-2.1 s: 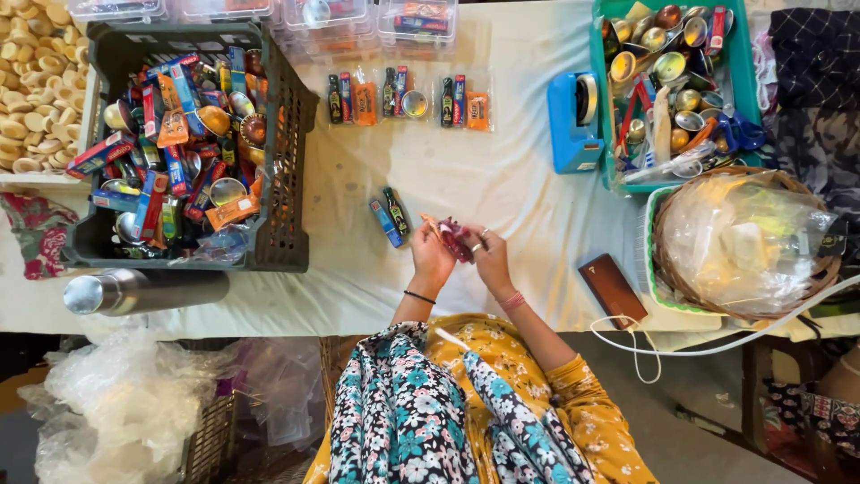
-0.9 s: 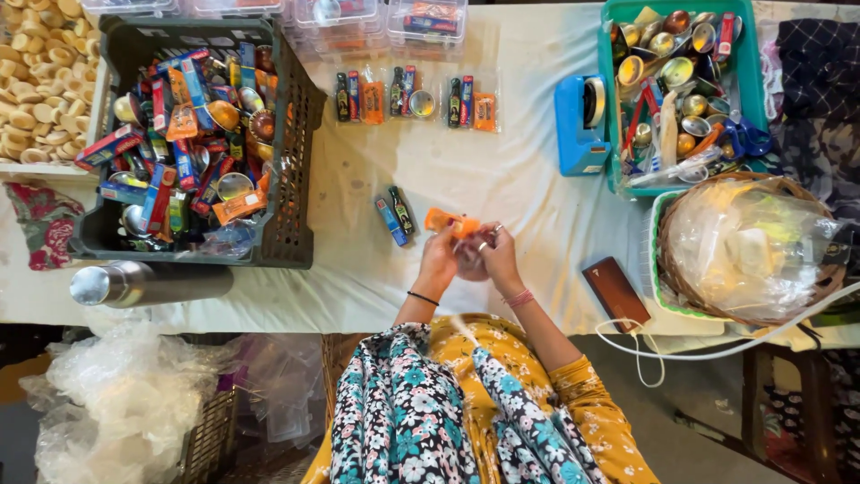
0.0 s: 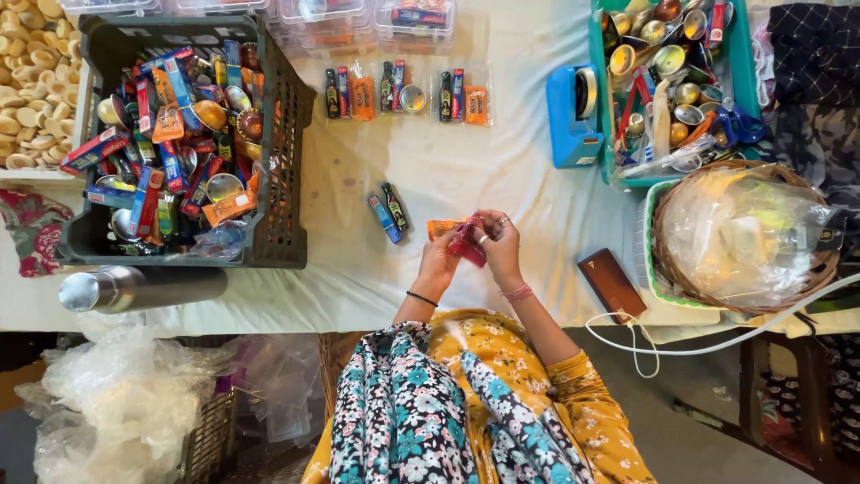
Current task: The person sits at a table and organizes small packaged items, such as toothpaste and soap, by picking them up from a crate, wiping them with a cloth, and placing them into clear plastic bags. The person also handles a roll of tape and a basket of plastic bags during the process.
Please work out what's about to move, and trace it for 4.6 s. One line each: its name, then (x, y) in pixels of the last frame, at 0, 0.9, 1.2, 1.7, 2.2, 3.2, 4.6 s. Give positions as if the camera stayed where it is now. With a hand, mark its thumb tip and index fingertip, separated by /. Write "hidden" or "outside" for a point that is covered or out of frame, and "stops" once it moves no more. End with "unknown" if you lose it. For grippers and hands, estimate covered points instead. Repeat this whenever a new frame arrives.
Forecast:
orange soap packet: (445, 230) (461, 216) (461, 235) (460, 230) (461, 232) (525, 194) (525, 194)
small dark green bottle: (394, 206) (394, 206) (394, 206) (394, 206) (394, 206) (401, 202) (488, 239)
dark red wiping cloth: (468, 241) (484, 219) (466, 207) (475, 211) (488, 224) (479, 231) (501, 221)
left hand: (454, 229)/(454, 221) (469, 237)/(467, 221) (469, 246)/(471, 224) (464, 242)/(469, 233) (459, 239)/(456, 235) (403, 220)/(392, 217) (487, 262)/(482, 270)
right hand: (476, 227)/(482, 209) (497, 218)/(509, 205) (463, 234)/(455, 218) (489, 230)/(474, 205) (489, 218)/(486, 215) (498, 223)/(487, 219) (500, 215)/(483, 221)

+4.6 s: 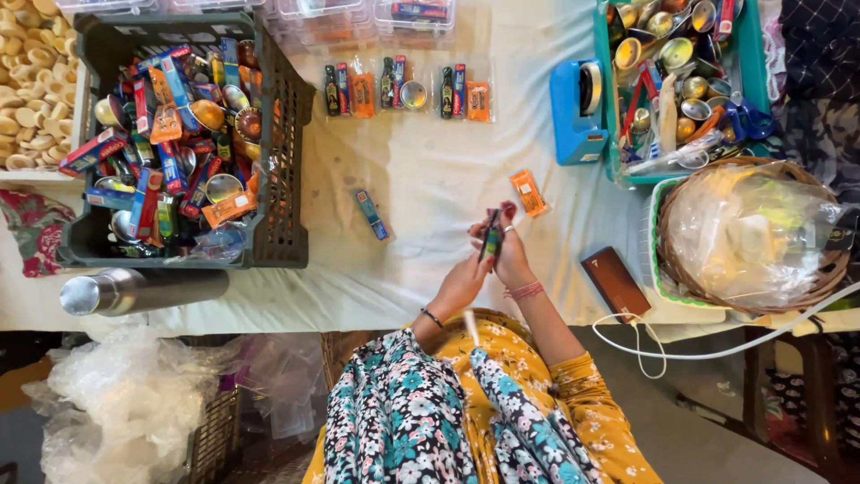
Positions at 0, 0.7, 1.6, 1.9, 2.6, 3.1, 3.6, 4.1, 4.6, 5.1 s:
small dark green bottle: (490, 237) (492, 235) (487, 246) (474, 215) (451, 213) (436, 205) (407, 208) (413, 211) (460, 216) (470, 243)
dark red wiping cloth: (504, 218) (507, 217) (504, 218) (485, 206) (485, 210) (469, 232) (448, 228) (474, 221) (469, 237) (475, 223)
left hand: (489, 260)/(484, 268) (489, 266)/(476, 275) (483, 263)/(472, 269) (476, 244)/(469, 254) (453, 237)/(461, 253) (446, 231)/(459, 233) (418, 227)/(437, 226) (422, 228)/(434, 228) (469, 243)/(475, 250) (482, 258)/(474, 271)
right hand: (503, 211)/(485, 217) (525, 203)/(485, 201) (508, 211)/(495, 217) (491, 214)/(471, 218) (501, 216)/(489, 207) (496, 214)/(467, 218) (472, 234)/(478, 211) (487, 220)/(493, 219) (499, 214)/(481, 222) (482, 226)/(467, 227)

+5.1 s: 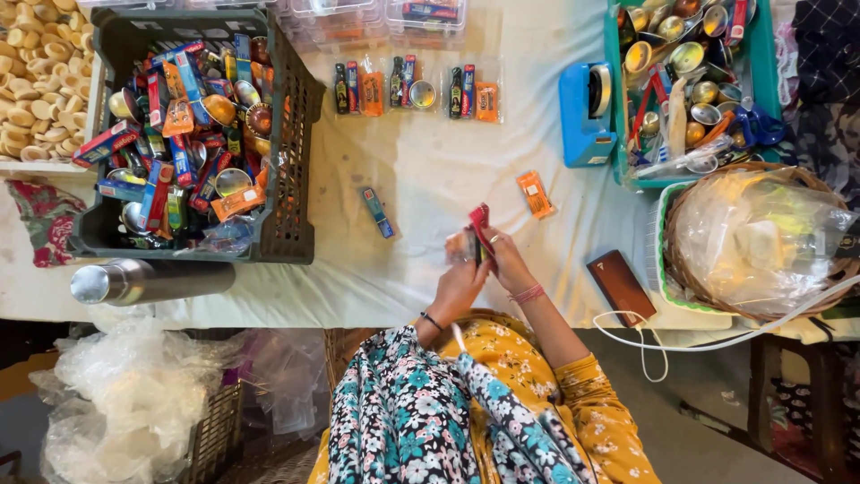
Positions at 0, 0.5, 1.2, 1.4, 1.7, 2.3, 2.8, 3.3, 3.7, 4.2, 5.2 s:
small dark green bottle: (476, 246) (481, 244) (479, 222) (476, 226) (460, 218) (472, 220) (487, 220) (499, 246) (480, 216) (460, 240) (471, 221)
dark red wiping cloth: (481, 226) (486, 222) (497, 227) (461, 230) (456, 228) (470, 235) (483, 231) (503, 234) (476, 235) (466, 253) (473, 234)
left hand: (487, 261)/(480, 274) (487, 259)/(475, 268) (483, 251)/(480, 260) (482, 252)/(474, 260) (469, 242)/(469, 255) (478, 246)/(470, 260) (492, 249)/(483, 264) (486, 258)/(494, 277) (469, 237)/(472, 264) (451, 224)/(451, 212) (471, 250)/(462, 241)
right hand: (487, 229)/(473, 230) (488, 223)/(476, 221) (504, 222)/(507, 214) (492, 227)/(488, 219) (486, 242)/(477, 216) (478, 231)/(467, 223) (495, 217)/(479, 211) (520, 210)/(497, 214) (494, 219)/(467, 223) (471, 233)/(457, 241) (472, 231)/(461, 241)

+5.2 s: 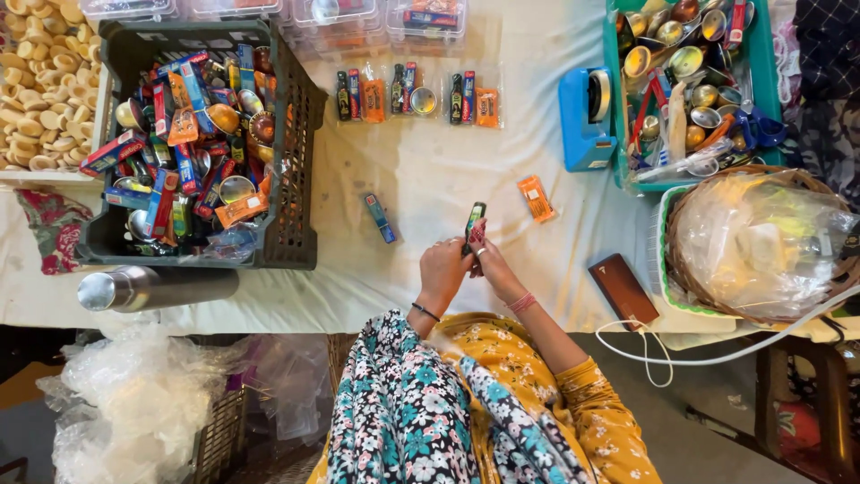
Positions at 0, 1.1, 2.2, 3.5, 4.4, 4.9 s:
small dark green bottle: (474, 225) (545, 222) (561, 224) stops
red and blue toothpaste box: (380, 218) (419, 222) (470, 236) (488, 262) (487, 232) (476, 237)
dark red wiping cloth: (477, 238) (525, 239) (472, 249) (502, 239) (501, 207) (480, 210)
left hand: (475, 254)/(465, 244) (418, 236)/(404, 221) (472, 248)/(465, 227) (496, 274)/(484, 258) (481, 246)/(476, 236) (481, 253)/(472, 247)
right hand: (475, 234)/(465, 245) (550, 225)/(529, 221) (481, 238)/(468, 221) (521, 225)/(504, 224) (520, 195)/(489, 192) (480, 207)/(476, 194)

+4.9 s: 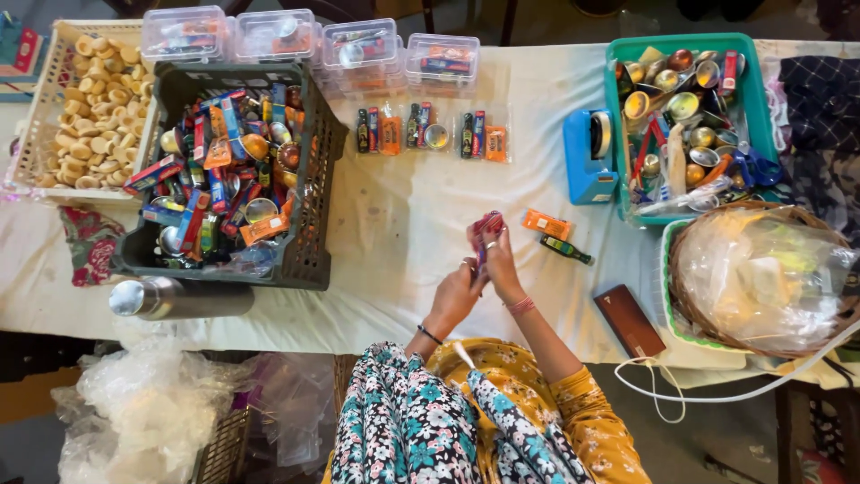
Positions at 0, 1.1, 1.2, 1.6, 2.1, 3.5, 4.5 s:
red and blue toothpaste box: (482, 255) (491, 260) (492, 259) (475, 223) (460, 247) (498, 228) (478, 256)
dark red wiping cloth: (486, 231) (490, 242) (492, 242) (473, 251) (486, 251) (488, 253) (488, 268)
left hand: (487, 272)/(478, 267) (489, 288)/(482, 297) (489, 285)/(485, 292) (468, 254)/(452, 244) (449, 257)/(442, 233) (443, 255)/(406, 237) (495, 295)/(483, 237)
right hand: (487, 229)/(483, 217) (503, 232)/(478, 229) (506, 230)/(484, 233) (481, 244)/(470, 245) (484, 248)/(475, 246) (498, 241)/(484, 234) (492, 253)/(476, 251)

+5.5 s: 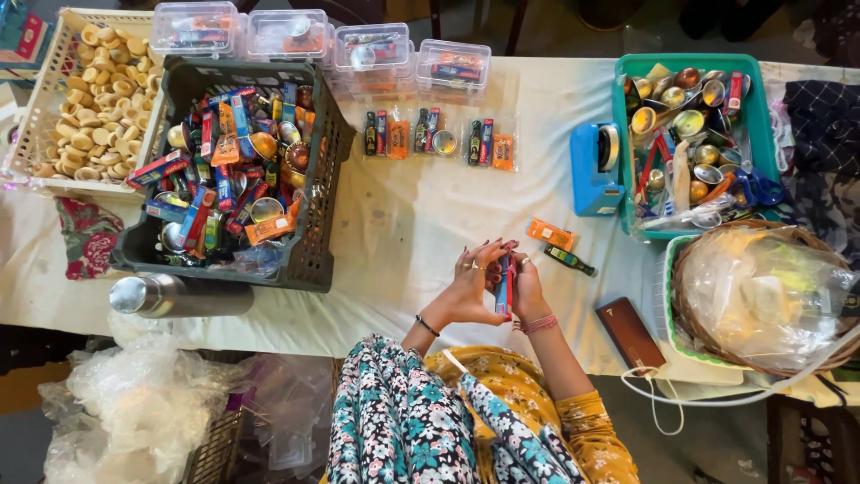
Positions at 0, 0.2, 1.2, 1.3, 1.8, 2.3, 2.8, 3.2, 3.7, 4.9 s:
red and blue toothpaste box: (505, 285) (511, 271) (495, 251) (495, 249) (475, 233) (477, 243) (485, 270) (498, 275) (549, 269) (555, 273)
dark red wiping cloth: (499, 270) (517, 264) (502, 255) (499, 261) (482, 266) (503, 262) (514, 258) (526, 258) (606, 284) (535, 295)
left hand: (505, 317)/(497, 245) (503, 298)/(503, 257) (484, 268)/(490, 288) (491, 274)/(491, 286) (476, 258)/(443, 220) (456, 260)/(435, 238) (477, 278)/(473, 265) (494, 293)/(485, 276) (496, 300)/(485, 282) (239, 303)/(174, 324)
right hand: (513, 252)/(497, 255) (523, 249)/(514, 246) (504, 250)/(483, 253) (509, 248)/(487, 254) (489, 262)/(478, 261) (504, 257)/(495, 266) (515, 253)/(504, 261) (520, 250)/(511, 260) (601, 272)/(587, 277) (533, 291)/(525, 292)

